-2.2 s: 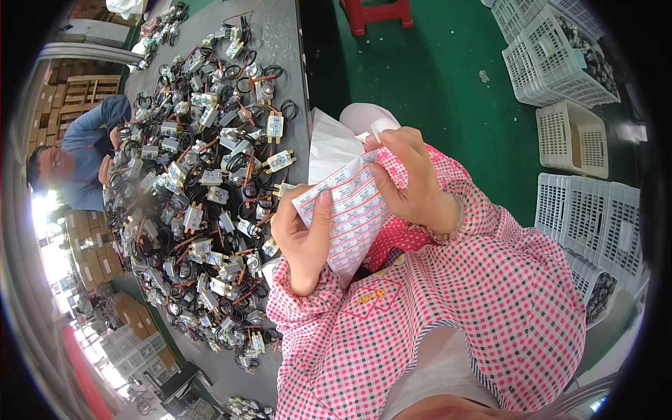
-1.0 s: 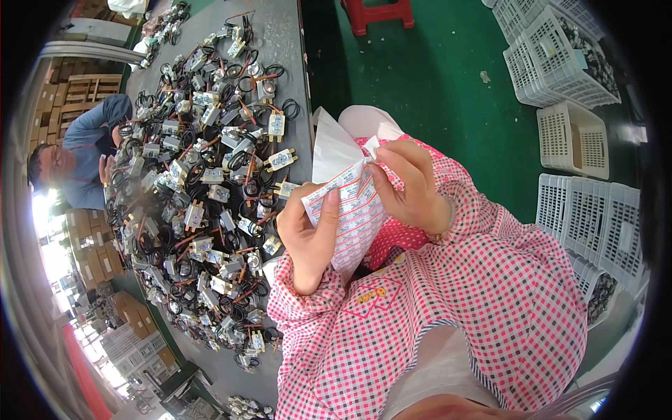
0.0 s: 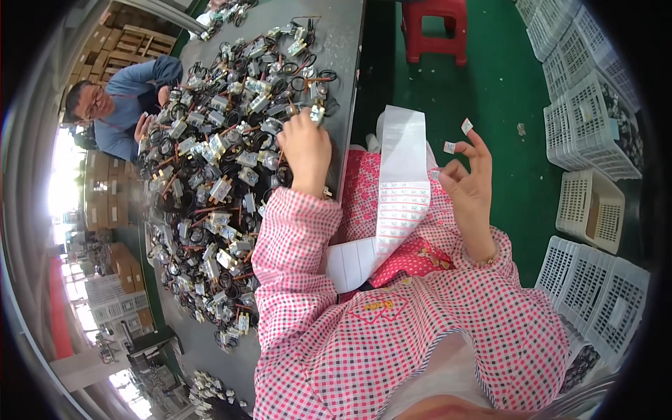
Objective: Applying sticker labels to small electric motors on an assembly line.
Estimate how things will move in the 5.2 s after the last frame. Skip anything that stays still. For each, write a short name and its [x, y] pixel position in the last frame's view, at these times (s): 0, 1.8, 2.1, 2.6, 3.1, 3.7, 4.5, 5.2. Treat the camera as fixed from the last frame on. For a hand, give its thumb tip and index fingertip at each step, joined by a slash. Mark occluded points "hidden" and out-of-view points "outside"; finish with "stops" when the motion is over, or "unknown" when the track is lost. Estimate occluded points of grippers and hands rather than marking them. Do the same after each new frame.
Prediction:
small grey motor with coiled black wire: [316, 113] [332, 149] [332, 153] [318, 162] [301, 173] [316, 154] [312, 154] [297, 161]
white sticker label with red edge: [435, 173] [390, 95] [370, 104] hidden hidden hidden hidden hidden
left hand: [316, 125]/[303, 110] [306, 159]/[350, 119] [312, 158]/[336, 120] [351, 184]/[340, 127] [282, 194]/[297, 113] [293, 145]/[289, 107] [296, 150]/[291, 108] [307, 173]/[302, 113]
right hand: [444, 177]/[469, 130] [340, 124]/[411, 29] [335, 138]/[414, 36] unknown

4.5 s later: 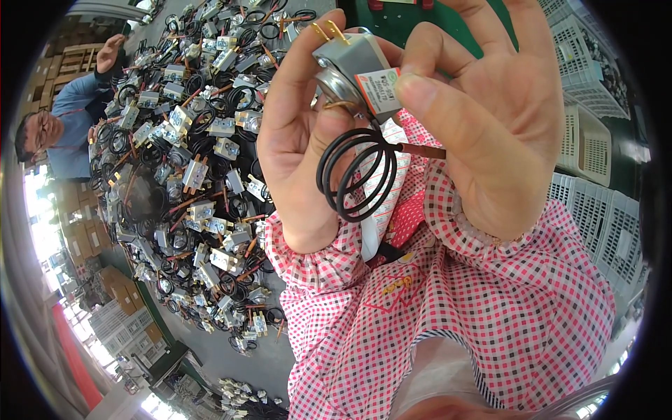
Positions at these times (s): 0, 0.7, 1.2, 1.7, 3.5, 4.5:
small grey motor with coiled black wire: [300, 33] [300, 33] [300, 33] [300, 33] [300, 33] [283, 21]
white sticker label with red edge: hidden hidden hidden hidden [632, 211] [450, 63]
white sticker label with red edge: hidden hidden hidden hidden [612, 79] [464, 49]
left hand: [315, 77]/[294, 24] [363, 99]/[325, 17] [364, 102]/[320, 17] [359, 100]/[322, 20] outside [294, 53]/[285, 39]

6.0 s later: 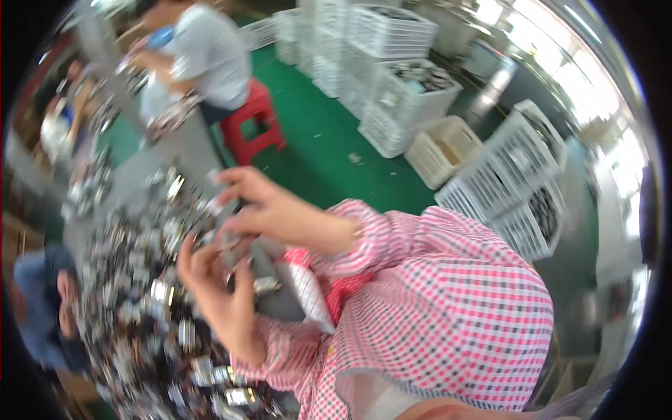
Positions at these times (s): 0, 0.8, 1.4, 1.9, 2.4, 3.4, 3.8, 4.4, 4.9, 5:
small grey motor with coiled black wire: [233, 250] [250, 143] [224, 232] hidden hidden hidden [235, 253] [222, 258] [232, 215] [216, 181]
white sticker label with red edge: [214, 207] [230, 211] [246, 215] [254, 239] [263, 240] [254, 243] [240, 246] [221, 246] [236, 222] [226, 228]
white sticker label with red edge: [214, 176] [192, 181] [226, 153] [240, 178] hidden hidden [244, 184] [230, 168] [221, 158] [238, 164]
left hand: [245, 263]/[193, 237] [187, 260]/[192, 240] [214, 257]/[195, 231] unknown
right hand: [230, 227]/[220, 180] [216, 239]/[201, 176] [252, 202]/[233, 160] [255, 234]/[236, 193] [255, 229]/[238, 188] [256, 226]/[236, 175] [256, 225]/[236, 167] [244, 218]/[228, 158] [234, 193]/[226, 166] [256, 173]/[244, 164]

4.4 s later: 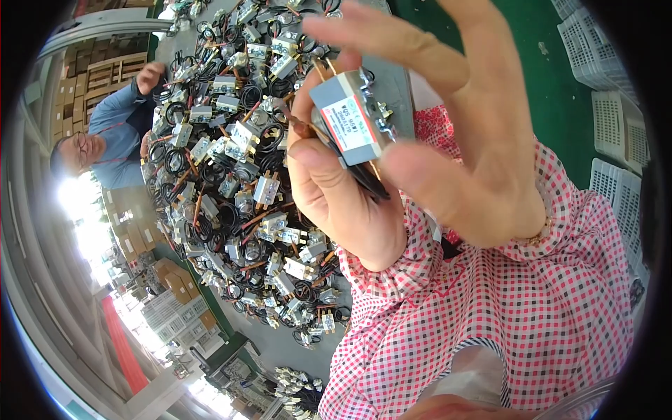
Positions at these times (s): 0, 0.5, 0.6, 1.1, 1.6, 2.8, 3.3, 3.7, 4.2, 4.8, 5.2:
small grey motor with coiled black wire: [349, 118] [395, 75] [373, 67] outside hidden hidden hidden hidden hidden hidden hidden
small grey motor with coiled black wire: hidden hidden hidden hidden hidden [215, 46] [206, 154] [179, 179] [187, 189] [178, 215] [177, 221]
white sticker label with red edge: [349, 124] [396, 76] [371, 68] hidden hidden hidden hidden hidden hidden hidden hidden
white sticker label with red edge: outside outside outside outside hidden hidden hidden [129, 218] [163, 225] [167, 238] [167, 241]
left hand: [287, 158]/[314, 73] [349, 91]/[369, 48] [340, 81]/[350, 51] outside outside [202, 69]/[213, 35] [208, 185]/[189, 152] [179, 213]/[165, 160] [196, 214]/[170, 176] [181, 250]/[168, 190] [179, 255]/[166, 194]
right hand: [439, 132]/outside [410, 24]/outside [453, 6]/outside outside unknown

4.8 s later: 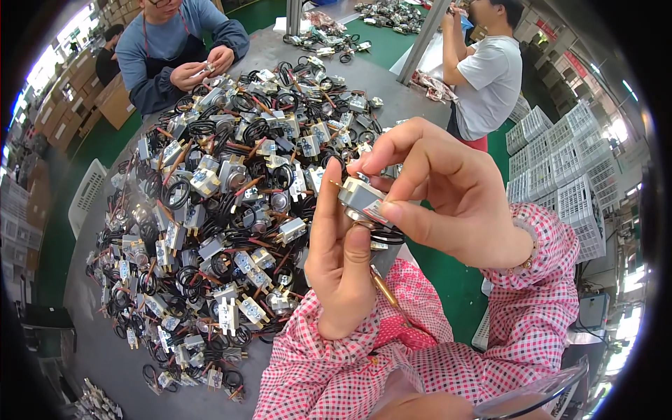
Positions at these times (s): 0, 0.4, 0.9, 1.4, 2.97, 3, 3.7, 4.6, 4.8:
small grey motor with coiled black wire: [365, 203] [361, 200] [365, 201] [369, 204] [389, 205] [387, 207] [402, 191] [570, 237] [575, 217]
white sticker label with red edge: [377, 211] [372, 211] [371, 213] [370, 212] [380, 212] [379, 212] [380, 203] [393, 210] hidden
left hand: [358, 227]/[332, 168] [353, 228]/[327, 168] [353, 228]/[325, 170] [354, 230]/[328, 171] [363, 227]/[328, 169] [362, 227]/[323, 168] [366, 220]/[339, 165] [388, 237]/[350, 190] [413, 226]/[389, 185]
right hand: [391, 211]/[400, 205] [385, 213]/[397, 204] [386, 216]/[397, 207] [387, 215]/[398, 207] [392, 211]/[404, 204] [392, 211]/[404, 204] [394, 206]/[409, 199] [402, 282]/[395, 225] [437, 266]/[429, 202]

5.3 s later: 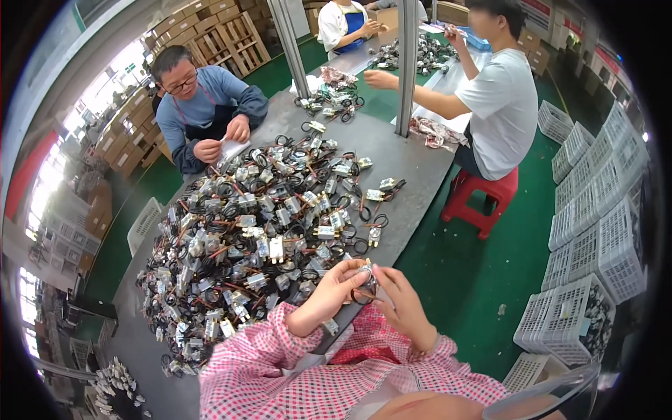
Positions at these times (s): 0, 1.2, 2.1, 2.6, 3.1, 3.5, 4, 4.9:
sheet of sticker labels: [331, 350] [331, 350] [301, 374] [311, 362] [290, 347] [273, 344] [266, 344] [276, 346]
small grey motor with coiled black wire: [366, 275] [352, 146] [352, 146] [352, 146] hidden hidden hidden hidden
left hand: [360, 271]/[364, 262] [302, 361]/[303, 340] [314, 334]/[329, 335] [317, 341]/[320, 303] [287, 322]/[270, 280] [277, 310]/[256, 280] [268, 305]/[266, 302] [283, 306]/[277, 306]
right hand: [375, 303]/[376, 271] [345, 346]/[338, 325] [330, 378]/[319, 374] [314, 401]/[305, 397] [324, 328]/[323, 299] [301, 317]/[297, 308] [287, 313]/[292, 311] [289, 312]/[293, 306]

